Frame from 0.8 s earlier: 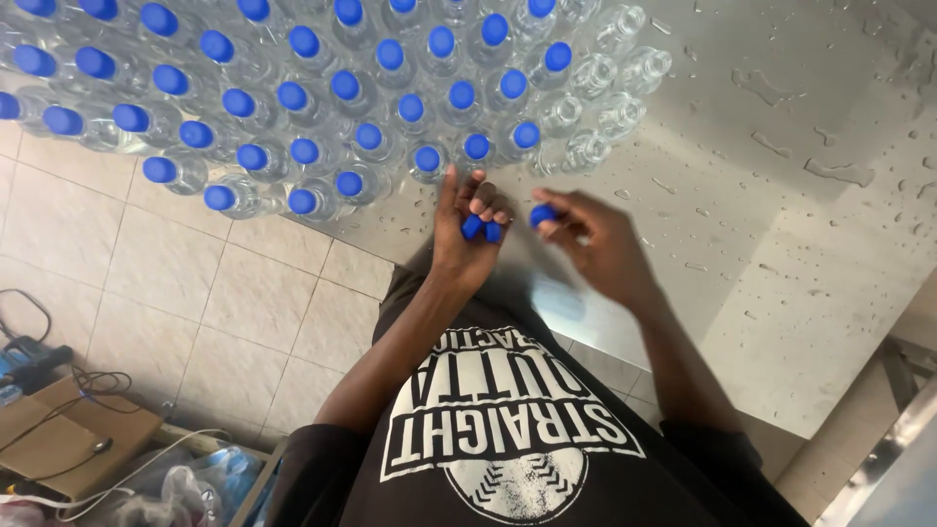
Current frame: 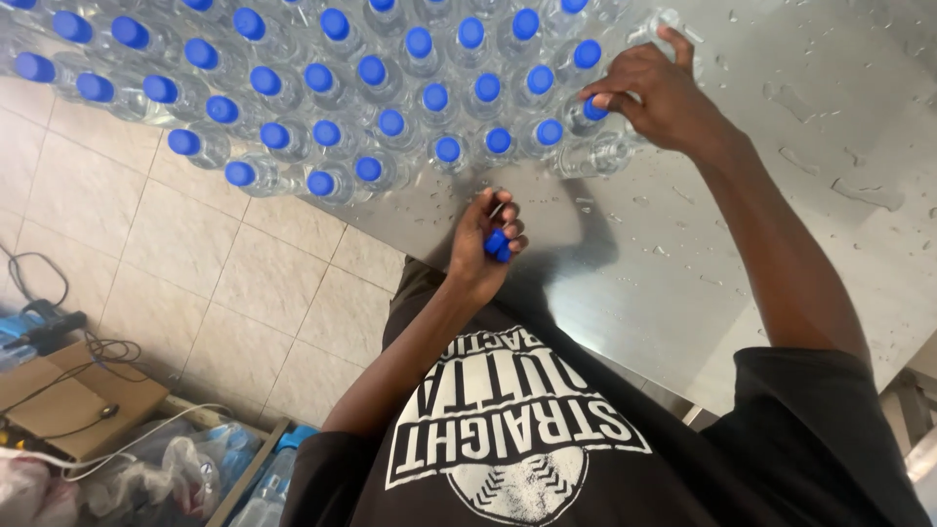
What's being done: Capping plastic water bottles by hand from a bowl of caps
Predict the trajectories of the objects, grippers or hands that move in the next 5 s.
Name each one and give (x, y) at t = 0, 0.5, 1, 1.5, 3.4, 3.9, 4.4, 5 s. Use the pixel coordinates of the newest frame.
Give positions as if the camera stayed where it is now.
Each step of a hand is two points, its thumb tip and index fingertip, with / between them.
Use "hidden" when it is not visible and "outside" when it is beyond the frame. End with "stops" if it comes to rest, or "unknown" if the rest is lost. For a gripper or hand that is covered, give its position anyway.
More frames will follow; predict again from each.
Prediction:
blue bottle cap: (594, 107) (618, 108) stops
blue bottle cap: (496, 242) (528, 238) (619, 149) (613, 152) hidden (651, 149) stops
blue bottle cap: (504, 253) (519, 250) (534, 246) (553, 206) hidden (695, 24) stops
handful of blue bottle caps: hidden hidden hidden hidden hidden hidden (489, 200) (543, 222)
blue bottle cap: hidden hidden hidden hidden hidden hidden (526, 162) (688, 116)
left hand: (490, 191)/(505, 200) (528, 194)/(545, 201) (540, 243)/(535, 201) (569, 217)/(554, 176) outside outside (504, 158)/(523, 166) (554, 191)/(575, 191)
right hand: (594, 98)/(582, 100) (525, 254)/(529, 225) (605, 161)/(622, 135) (619, 145)/(611, 136) unknown

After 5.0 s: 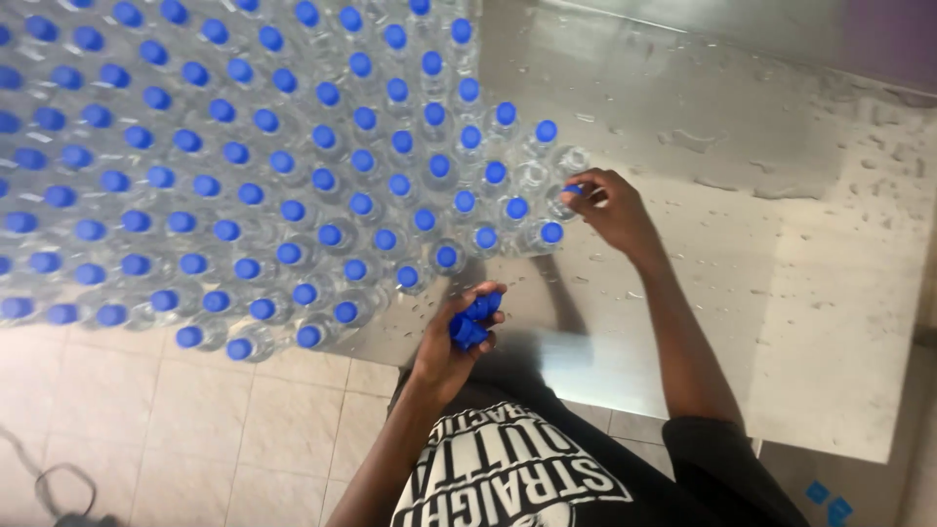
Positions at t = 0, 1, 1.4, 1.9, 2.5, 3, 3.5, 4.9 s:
handful of blue bottle caps: (473, 321) (500, 309) (490, 308) (488, 303) (481, 300) (483, 303) (483, 303) (444, 325)
blue bottle cap: hidden (528, 275) (585, 179) (579, 155) (599, 124) (603, 130) (592, 142) (541, 159)
left hand: (471, 293)/(494, 284) (515, 279)/(520, 273) (498, 278)/(506, 258) (485, 274)/(495, 270) (482, 273)/(492, 260) (483, 279)/(494, 265) (483, 277)/(496, 262) (443, 294)/(456, 268)
right hand: (568, 197)/(570, 178) (543, 278)/(534, 241) (588, 190)/(590, 157) (582, 155)/(585, 142) (590, 131)/(587, 122) (592, 136)/(604, 142) (587, 135)/(581, 132) (532, 170)/(538, 150)

